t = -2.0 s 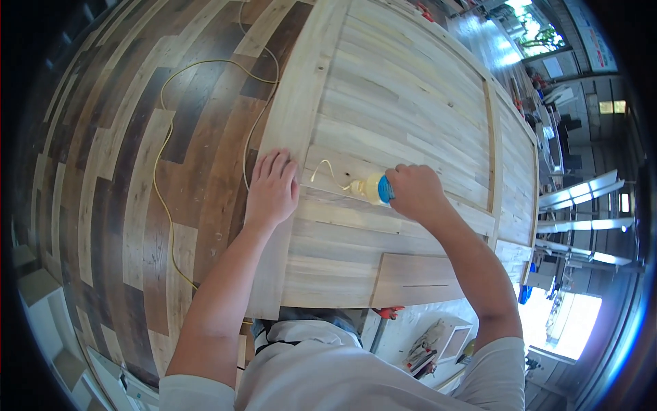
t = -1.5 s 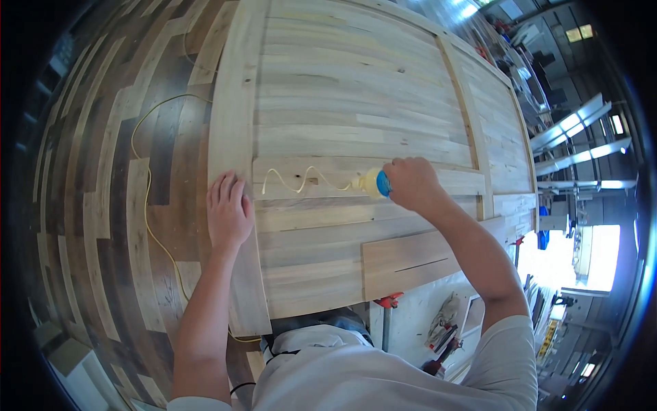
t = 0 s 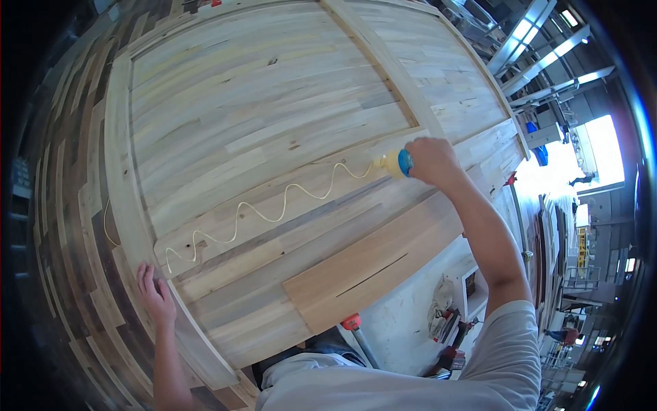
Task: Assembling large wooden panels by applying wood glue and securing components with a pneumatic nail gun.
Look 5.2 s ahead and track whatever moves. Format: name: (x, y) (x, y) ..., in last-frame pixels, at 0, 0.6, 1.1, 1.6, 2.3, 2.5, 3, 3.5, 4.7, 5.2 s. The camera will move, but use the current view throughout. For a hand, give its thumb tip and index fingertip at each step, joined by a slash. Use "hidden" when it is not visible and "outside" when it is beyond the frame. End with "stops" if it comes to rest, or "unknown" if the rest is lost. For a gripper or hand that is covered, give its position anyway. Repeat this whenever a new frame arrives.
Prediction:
yellow glue bottle with blue label: (400, 163) (437, 146) (448, 139) (450, 154) (454, 211) (475, 300) (424, 375) stops
long pale wooden plank: (293, 203) (293, 203) (293, 203) (293, 203) (293, 203) (293, 203) (293, 203) (293, 203) (297, 178) (295, 185)
left hand: (158, 282)/(150, 267) (157, 282)/(149, 267) (156, 282)/(148, 268) (157, 281)/(149, 267) (158, 273)/(150, 259) (154, 265)/(148, 253) (155, 258)/(147, 244) (158, 232)/(156, 218) (192, 211)/(194, 205) (191, 216)/(195, 210)
right hand: (415, 170)/(415, 159) (450, 156)/(450, 147) (459, 151)/(460, 140) (455, 166)/(460, 158) (448, 214)/(454, 198) (456, 298)/(470, 281) (414, 364)/(424, 372) (404, 368)/(412, 371) (375, 292)/(379, 280) (349, 196)/(346, 190)

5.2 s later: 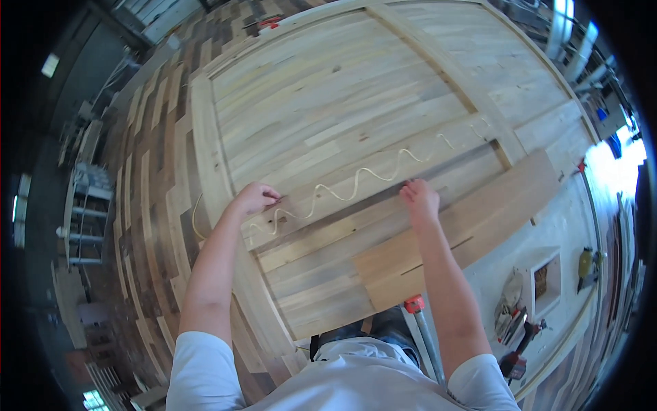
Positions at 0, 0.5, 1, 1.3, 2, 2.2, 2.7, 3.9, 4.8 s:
long pale wooden plank: (370, 177) (363, 178) (368, 179) (373, 183) (391, 186) (390, 193) (400, 200) (375, 219) (393, 209)
left hand: (274, 203)/(278, 198) (276, 200)/(276, 199) (264, 199)/(266, 195) (266, 213)/(268, 207) (255, 226)/(255, 220) (255, 234)/(254, 227) (269, 254)/(263, 249) (291, 274)/(291, 271) (290, 272)/(288, 273)
right hand: (415, 181)/(413, 177) (411, 171)/(413, 172) (416, 175)/(420, 175) (416, 179)/(418, 178) (415, 185)/(408, 180) (426, 193)/(425, 189) (464, 165)/(468, 167) (461, 189)/(454, 186) (453, 199)/(447, 193)

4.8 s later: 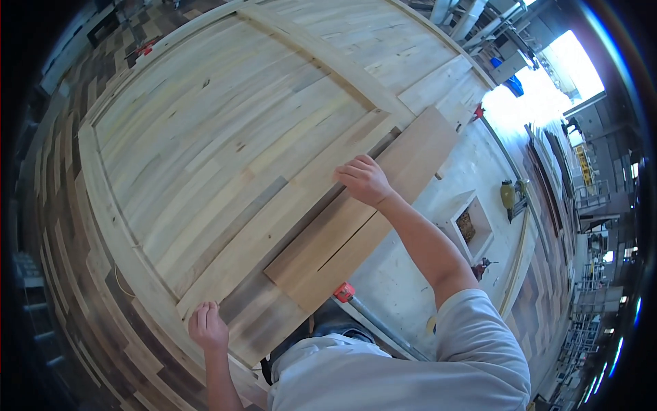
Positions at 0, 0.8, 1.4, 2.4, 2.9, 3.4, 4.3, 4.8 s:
long pale wooden plank: (287, 211) (293, 207) (293, 206) (291, 211) (300, 198) (313, 194) (338, 184) (341, 185)
brown board with dark slit: (364, 214) (364, 214) (364, 214) (364, 214) (364, 214) (366, 206) (381, 209) (383, 210)
left hand: (214, 306)/(213, 307) (221, 308)/(220, 309) (222, 308)/(221, 310) (228, 311)/(195, 279) (223, 294)/(192, 261) (356, 149)/(345, 126) (374, 136)/(362, 123) (374, 136)/(363, 122)
right hand: (346, 181)/(338, 177) (345, 190)/(340, 186) (343, 193)/(341, 190) (319, 175)/(318, 158) (345, 173)/(355, 154) (421, 173)/(432, 176) (425, 175)/(439, 176) (426, 175)/(440, 175)

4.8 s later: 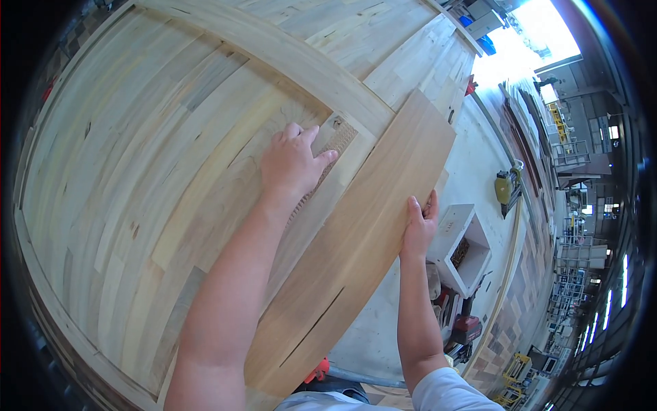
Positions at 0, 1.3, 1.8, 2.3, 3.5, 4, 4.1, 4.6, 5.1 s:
long pale wooden plank: (289, 241) (290, 236) (280, 233) (282, 234) (249, 224) (255, 256) (259, 254) (279, 247) (290, 247)
black pneumatic nail gun: (461, 352) (461, 352) (461, 352) (461, 352) (452, 355) (459, 368) (466, 370) (531, 354) (408, 146)
left hand: (332, 155)/(312, 131) (332, 155)/(311, 130) (327, 155)/(308, 126) (335, 164)/(332, 148) (311, 145)/(307, 129) (323, 159)/(321, 145) (324, 159)/(321, 145) (348, 162)/(344, 149) (343, 166)/(328, 153)
right hand: (413, 199)/(430, 191) (412, 198)/(430, 189) (406, 197)/(426, 188) (397, 206)/(416, 191) (458, 355)/(455, 358) (463, 366)/(462, 368) (472, 372)/(471, 372) (529, 363)/(534, 336) (409, 153)/(416, 155)

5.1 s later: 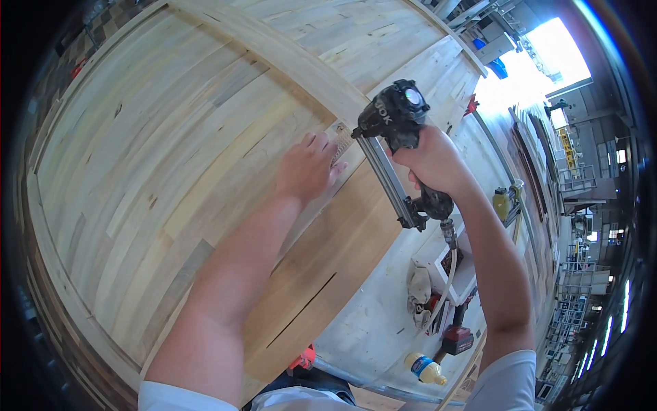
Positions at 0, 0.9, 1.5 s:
black pneumatic nail gun: (398, 149) (377, 135) (388, 182)
left hand: (343, 166)/(330, 154) (342, 168)/(329, 163) (319, 153)/(325, 151)
right hand: (397, 153)/(405, 157) (383, 145)/(398, 148) (392, 199)/(403, 192)

